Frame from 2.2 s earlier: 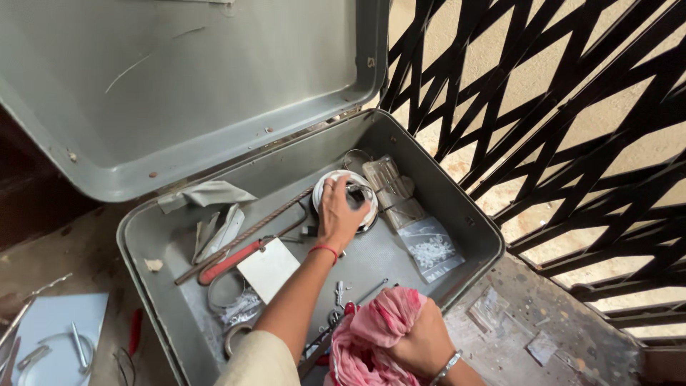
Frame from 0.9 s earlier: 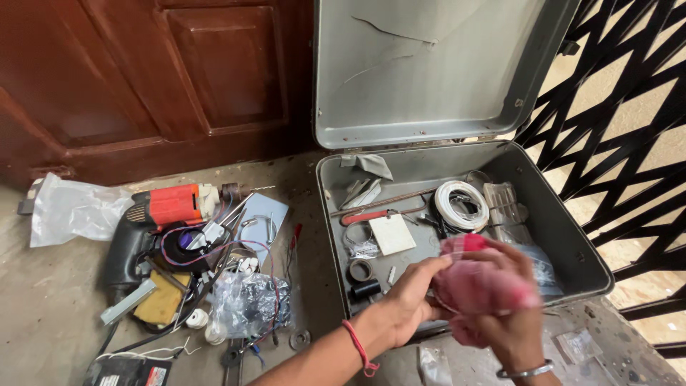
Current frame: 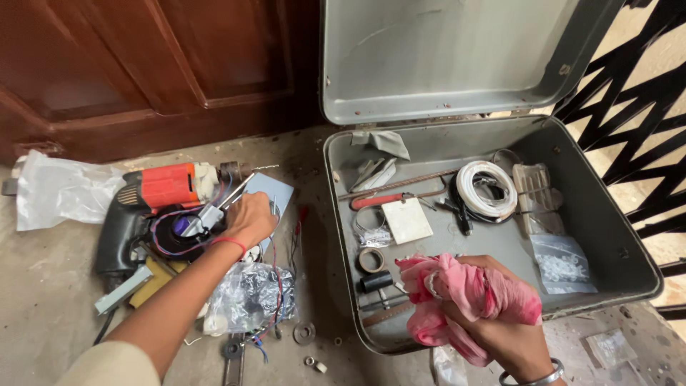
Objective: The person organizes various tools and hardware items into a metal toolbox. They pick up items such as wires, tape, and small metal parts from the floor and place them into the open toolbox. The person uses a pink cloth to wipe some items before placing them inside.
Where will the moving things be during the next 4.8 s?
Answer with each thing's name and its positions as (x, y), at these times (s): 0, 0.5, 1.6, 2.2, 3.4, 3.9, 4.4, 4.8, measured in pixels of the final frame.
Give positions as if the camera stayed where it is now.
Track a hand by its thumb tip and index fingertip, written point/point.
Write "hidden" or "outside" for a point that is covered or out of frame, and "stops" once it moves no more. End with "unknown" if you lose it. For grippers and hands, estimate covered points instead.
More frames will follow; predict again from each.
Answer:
pink cloth: (463, 300) (466, 295) (481, 314) (497, 334) (524, 286) (509, 283) (510, 288) (517, 286)
short metal rod: (295, 201) (320, 183) hidden (445, 269) hidden hidden hidden hidden
metal hose clamp: (260, 217) (260, 217) (260, 217) (260, 217) (260, 217) (260, 217) (260, 217) (277, 200)
left hand: (273, 216)/(263, 212) (320, 201)/(319, 204) (458, 279)/(462, 277) (443, 249)/(451, 260) (486, 190)/(492, 181) (248, 209)/(236, 204) (250, 207)/(246, 201) (268, 192)/(267, 168)
right hand: (442, 303)/(449, 270) (454, 297)/(463, 268) (457, 315)/(470, 284) (488, 329)/(497, 310) (513, 279)/(533, 267) (498, 276)/(521, 267) (499, 284)/(524, 273) (511, 286)/(529, 272)

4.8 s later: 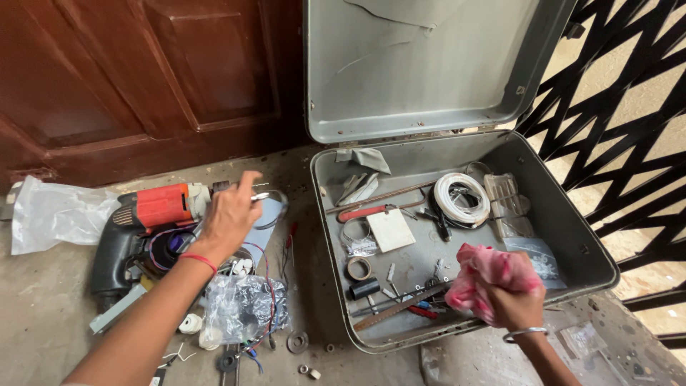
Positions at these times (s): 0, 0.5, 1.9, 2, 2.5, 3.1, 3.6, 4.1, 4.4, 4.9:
pink cloth: (488, 279) (491, 274) (442, 314) (438, 320) (510, 292) (445, 335) (482, 310) (554, 294) (511, 283) (502, 275)
metal hose clamp: (267, 209) (406, 274) (440, 249) (439, 252) (434, 261) (440, 273) (433, 248) (427, 226) (449, 209) (472, 199)
left hand: (258, 201)/(257, 180) (382, 266)/(393, 245) (423, 252)/(418, 242) (427, 253)/(427, 236) (414, 259)/(418, 230) (437, 288)/(436, 258) (437, 308)/(443, 283) (411, 217)/(410, 206) (432, 204)/(429, 193) (460, 188)/(454, 182)
right hand: (483, 279)/(497, 265) (491, 279)/(493, 252) (423, 319)/(437, 287) (431, 310)/(431, 287) (502, 291)/(522, 275) (432, 343)/(433, 307) (497, 289)/(478, 279) (562, 285)/(559, 277) (503, 273)/(523, 266) (496, 265)/(516, 260)

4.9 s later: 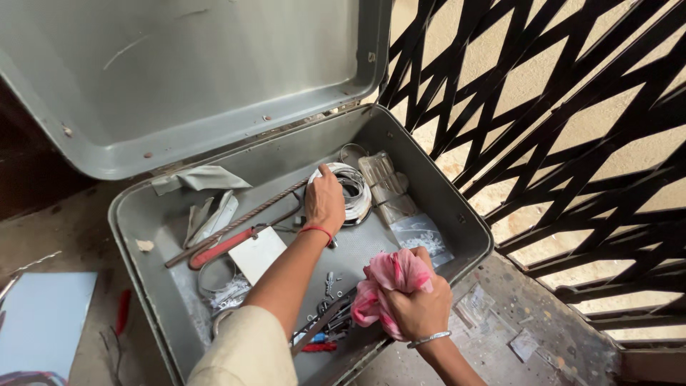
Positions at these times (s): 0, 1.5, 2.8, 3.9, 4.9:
pink cloth: (388, 287) (284, 362) (309, 338) (312, 340) (323, 314)
left hand: (332, 183)/(324, 176) (264, 370)/(273, 352) outside outside outside
right hand: (379, 279)/(399, 264) outside/(244, 347) (286, 363)/(297, 320) (294, 358)/(304, 319) (308, 333)/(315, 299)

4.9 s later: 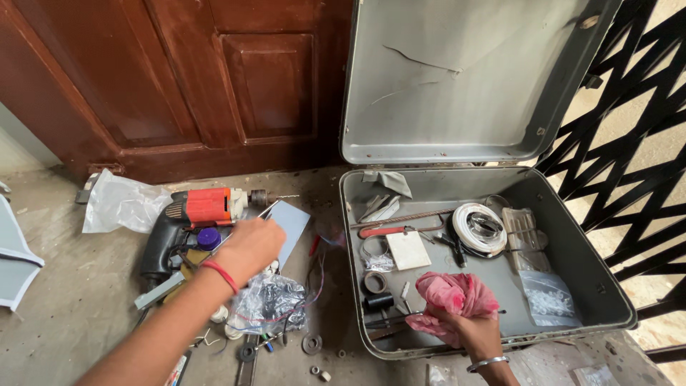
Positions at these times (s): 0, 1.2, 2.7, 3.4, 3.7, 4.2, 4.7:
pink cloth: (452, 303) (411, 317) (409, 334) (432, 344) (496, 318) (565, 343) outside
black angle grinder guard: hidden (391, 300) (374, 305) (380, 331) (395, 311) (450, 251) (500, 285)
thin red and blue wires: (319, 273) (309, 288) stops
left hand: (270, 240)/(269, 243) (391, 269)/(389, 270) (392, 256)/(420, 254) (383, 300)/(393, 309) (395, 289)/(403, 302) (441, 264)/(431, 260) (490, 277)/(483, 283)
right hand: (438, 311)/(448, 292) (408, 348)/(400, 316) (401, 356)/(393, 317) (430, 352)/(428, 308) (495, 310)/(504, 290) (582, 342)/(592, 334) outside

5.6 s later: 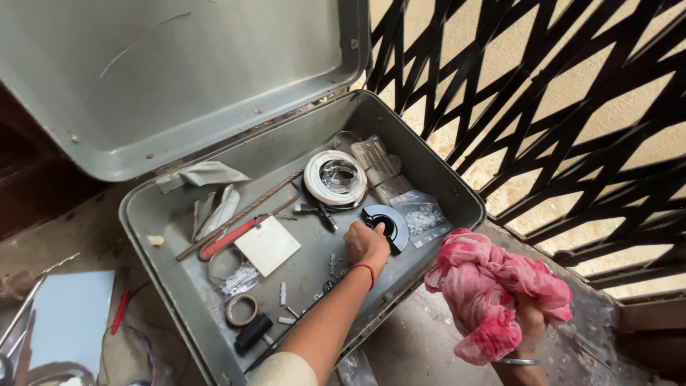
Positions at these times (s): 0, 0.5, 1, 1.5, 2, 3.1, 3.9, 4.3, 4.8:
pink cloth: (493, 292) (393, 293) (329, 321) (332, 312) (330, 318) (354, 296) (368, 306) (350, 325) (404, 288)
red-handled wire clip: (120, 312) (120, 312) (120, 312) (120, 312) hidden (314, 311) (324, 293) (307, 274) (290, 233)
left hand: (382, 224)/(373, 237) (236, 205)/(229, 208) outside (72, 326)/(75, 321) (115, 306)/(119, 303) (306, 334)/(307, 322) (322, 325)/(323, 321) (312, 300)/(312, 291) (289, 229)/(289, 232)
right hand: (503, 292)/(506, 277) (402, 280)/(397, 270) (327, 308)/(322, 299) (329, 300)/(329, 294) (324, 309)/(321, 292) (348, 280)/(342, 264) (366, 265)/(355, 264) (340, 317)/(337, 285) (401, 253)/(399, 251)

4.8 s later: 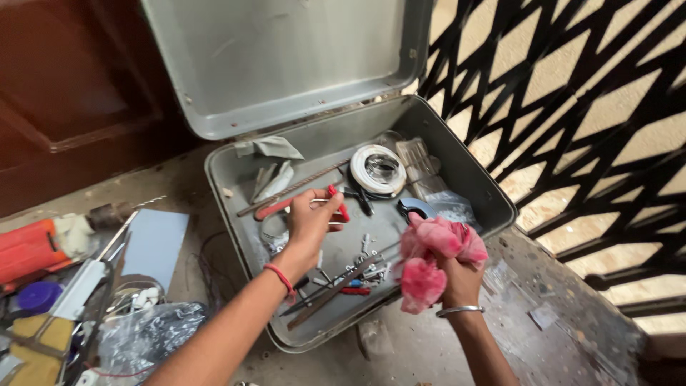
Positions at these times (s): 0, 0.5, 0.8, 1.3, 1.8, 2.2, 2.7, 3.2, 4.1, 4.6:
pink cloth: (434, 257) (434, 274) (426, 276) (430, 262) (346, 241) (319, 290) (314, 299) (317, 300) (320, 299) (312, 267)
red-handled wire clip: (334, 206) (366, 171) (388, 161) (383, 166) stops
metal hose clamp: (135, 294) (135, 294) (135, 294) (135, 294) (135, 294) (135, 294) (135, 294) (135, 294) (135, 263) (272, 239)
left hand: (339, 196)/(337, 199) (372, 175)/(365, 170) (393, 159)/(387, 155) (391, 187)/(382, 177) (342, 242)/(354, 225) (267, 266)/(258, 255) (76, 321)/(90, 310) (106, 285)/(113, 282) (76, 267)/(84, 258) (234, 223)/(238, 218)
right hand: (436, 226)/(434, 225) (435, 288)/(423, 244) (429, 279)/(415, 252) (435, 250)/(431, 219) (332, 294)/(333, 255) (312, 297)/(325, 276) (309, 307)/(317, 288) (312, 313)/(322, 293) (320, 304)/(319, 284) (304, 273)/(308, 257)

